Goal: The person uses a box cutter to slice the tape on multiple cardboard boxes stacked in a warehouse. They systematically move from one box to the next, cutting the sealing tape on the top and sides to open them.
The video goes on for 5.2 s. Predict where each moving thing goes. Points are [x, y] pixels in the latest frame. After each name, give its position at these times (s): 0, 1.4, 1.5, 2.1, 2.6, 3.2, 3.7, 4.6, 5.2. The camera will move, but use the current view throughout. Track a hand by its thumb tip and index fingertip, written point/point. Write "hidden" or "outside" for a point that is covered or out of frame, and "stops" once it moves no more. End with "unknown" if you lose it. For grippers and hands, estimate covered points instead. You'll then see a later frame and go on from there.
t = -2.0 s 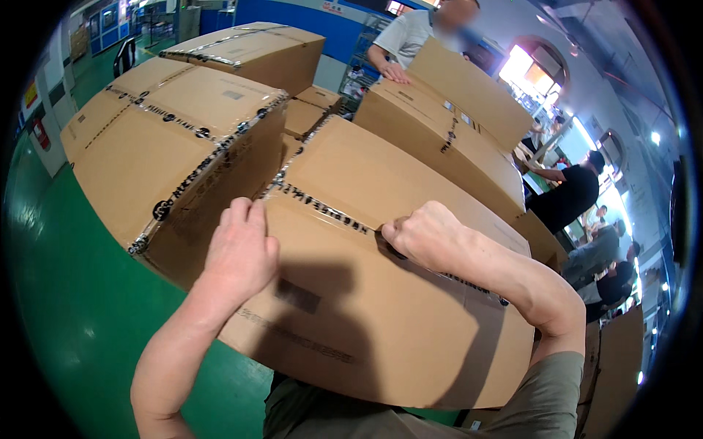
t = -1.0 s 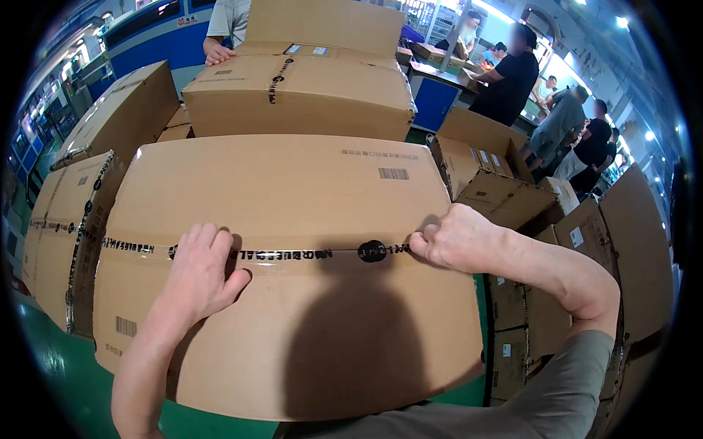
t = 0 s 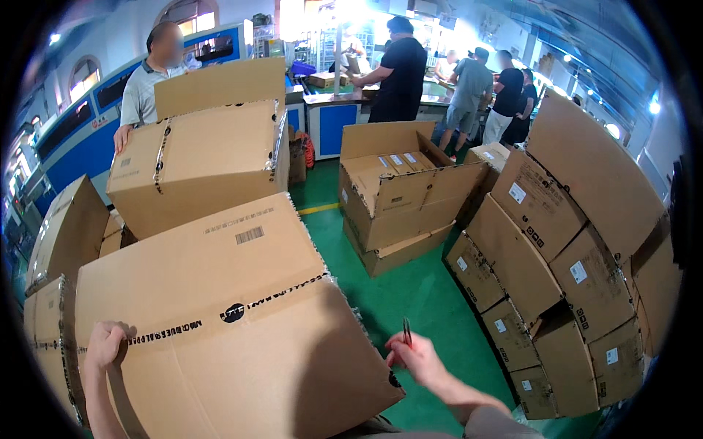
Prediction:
cardboard box with printed tape seam: [225, 324] [231, 351] [229, 354] [210, 367] [168, 369] [207, 337] [262, 352] [218, 378] [219, 361]
small red-handled snips: [406, 338] [394, 244] [393, 236] [373, 285] [191, 222] [269, 241] hidden hidden [395, 369]
left hand: [120, 330]/[123, 341] [178, 416]/[174, 420] [180, 416]/[172, 420] outside outside [262, 393]/[248, 383] [268, 355]/[275, 349] [294, 361]/[294, 336] [328, 375]/[322, 364]
right hand: [392, 345]/[388, 347] [395, 221]/[388, 219] [393, 247]/[389, 235] [360, 287]/[355, 271] [190, 228]/[193, 227] [264, 245]/[256, 241] [414, 354]/[411, 351] [383, 378]/[387, 378] [392, 381]/[401, 370]

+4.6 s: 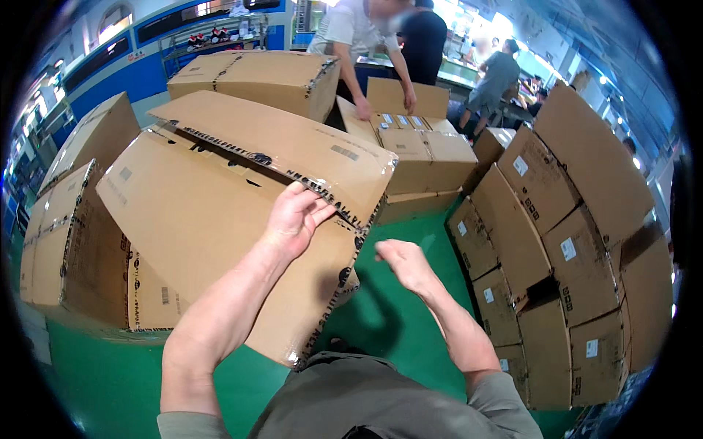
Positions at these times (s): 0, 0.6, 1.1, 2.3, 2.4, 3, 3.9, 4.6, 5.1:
small red-handled snips: hidden [395, 240] [387, 229] [421, 223] [423, 225] [432, 198] [394, 147] hidden hidden
left hand: [319, 191]/[324, 171] [341, 220]/[337, 214] [333, 216]/[318, 225] [208, 407]/[184, 329] [209, 401]/[188, 320] [327, 248]/[332, 213] [262, 285]/[211, 266] [370, 258]/[349, 228] [264, 396]/[257, 385]
right hand: [385, 247]/[386, 257] [392, 249]/[400, 247] [387, 243]/[391, 236] [408, 227]/[402, 225] [412, 229]/[405, 227] [423, 199]/[416, 199] [385, 151]/[378, 145] [401, 122]/[396, 118] [406, 296]/[402, 304]

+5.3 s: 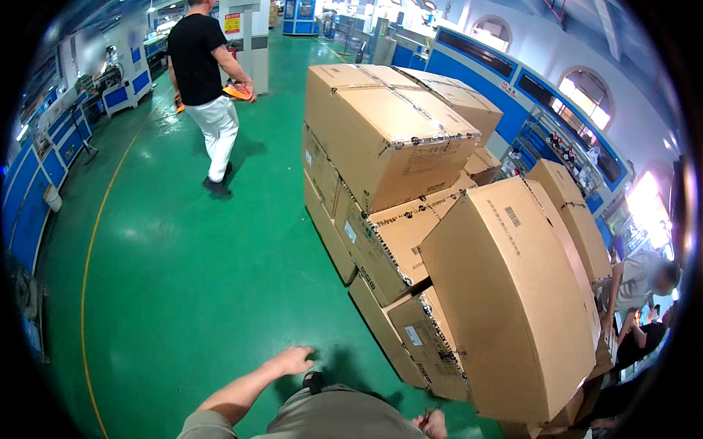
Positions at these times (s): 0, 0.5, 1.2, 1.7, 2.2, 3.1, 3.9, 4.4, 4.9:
cardboard box with crossed printed tape: [387, 132] [387, 132] [387, 132] [376, 126] [373, 114] [381, 121] [373, 102] [379, 121] [386, 158]
small red-handled snips: hidden [405, 312] [451, 155] [451, 168] [438, 182] [385, 84] [361, 71] [376, 82] [389, 93]
left hand: [311, 364]/[311, 352] [286, 336]/[285, 325] [261, 209]/[262, 197] [268, 120]/[271, 110] [312, 76]/[316, 67] [346, 73]/[345, 72] [342, 74]/[347, 72] [340, 73]/[346, 68] [350, 70]/[348, 70]
right hand: [427, 409]/[423, 412] [398, 309]/[392, 312] [441, 153]/[445, 149] [441, 165]/[447, 164] [430, 174]/[438, 178] [384, 83]/[391, 86] [364, 71]/[366, 72] [380, 83]/[382, 82] [393, 95]/[397, 97]

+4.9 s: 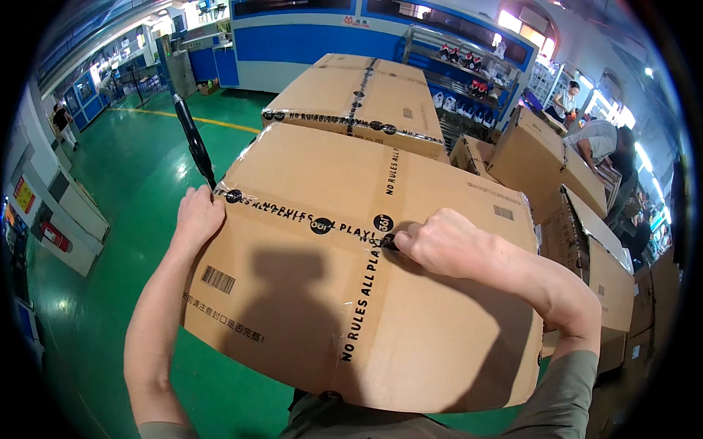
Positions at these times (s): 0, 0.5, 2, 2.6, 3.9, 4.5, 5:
cardboard box with crossed printed tape: [368, 263] [360, 258] [369, 263] [368, 272] [364, 267] [376, 273] [399, 276]
small red-handled snips: [390, 240] [302, 198] [404, 243] [470, 269] [470, 267] [468, 260] [531, 276]
left hand: [214, 200]/[207, 197] [219, 198]/[214, 196] [299, 224]/[303, 215] [300, 225]/[298, 224] [254, 201]/[244, 205] [353, 230]/[328, 235] [405, 249]/[383, 257]
right hand: [414, 249]/[418, 243] [313, 203]/[322, 195] [425, 250]/[431, 248] [493, 276]/[493, 269] [491, 272]/[486, 266] [483, 269]/[483, 264] [540, 284]/[544, 278]

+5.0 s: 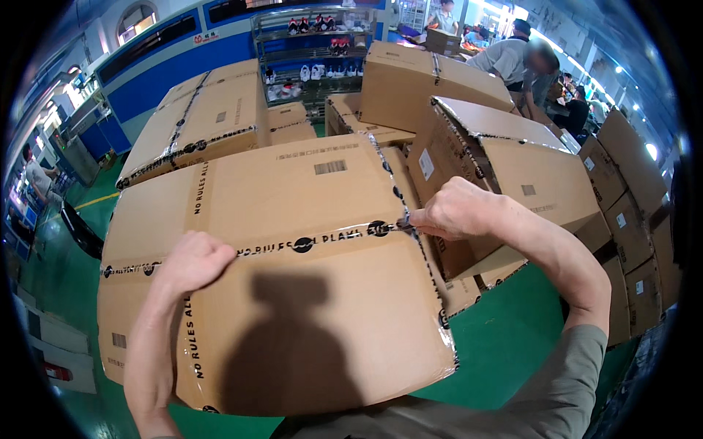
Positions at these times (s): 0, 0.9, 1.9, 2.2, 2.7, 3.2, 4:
cardboard box with crossed printed tape: [275, 269] [297, 278] [319, 263] [316, 263] [313, 264] [316, 266] [304, 261]
small red-handled snips: [408, 222] hidden [401, 236] [404, 232] [417, 237] [404, 228] [418, 234]
left hand: [227, 252]/[218, 265] [321, 228]/[302, 240] [285, 229]/[275, 248] [290, 232]/[279, 249] [300, 234]/[288, 249] [296, 232]/[287, 246] [319, 257]/[303, 255]
right hand: [424, 227]/[429, 218] [417, 266]/[429, 282] [406, 245]/[416, 253] [409, 230]/[420, 241] [423, 242]/[426, 251] [408, 228]/[410, 240] [420, 236]/[425, 251]

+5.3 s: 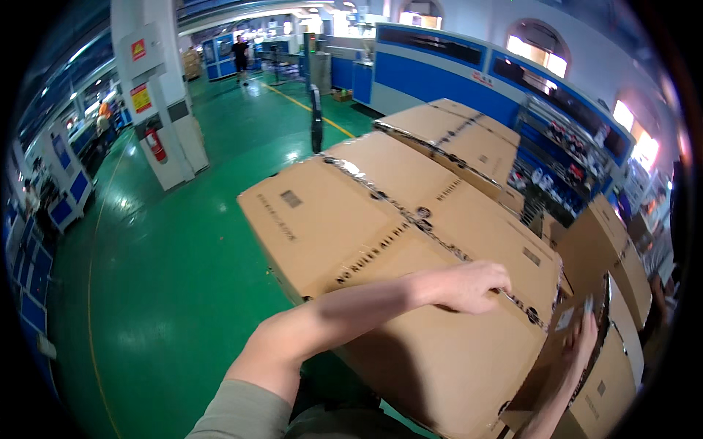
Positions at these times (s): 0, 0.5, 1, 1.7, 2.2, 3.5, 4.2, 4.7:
cardboard box with crossed printed tape: [406, 258] [405, 258] [421, 275] [427, 292] [420, 305] [381, 293] [367, 291] [367, 291]
small red-handled snips: [588, 311] [491, 403] [570, 357] [463, 410] [395, 419] [238, 393] [234, 318] [248, 290]
left hand: [491, 299]/[503, 284] [266, 193]/[279, 171] [255, 289]/[256, 240] [229, 376]/[257, 333] [175, 333]/[197, 331] [243, 210]/[262, 214] [249, 235]/[261, 244] [265, 229]/[280, 239]
right hand: [587, 309]/[581, 316] [485, 407]/[496, 400] [565, 352]/[565, 360] [446, 408]/[448, 402] [379, 405]/[388, 401] [247, 381]/[250, 391] [230, 313]/[230, 316] [244, 287]/[240, 291]

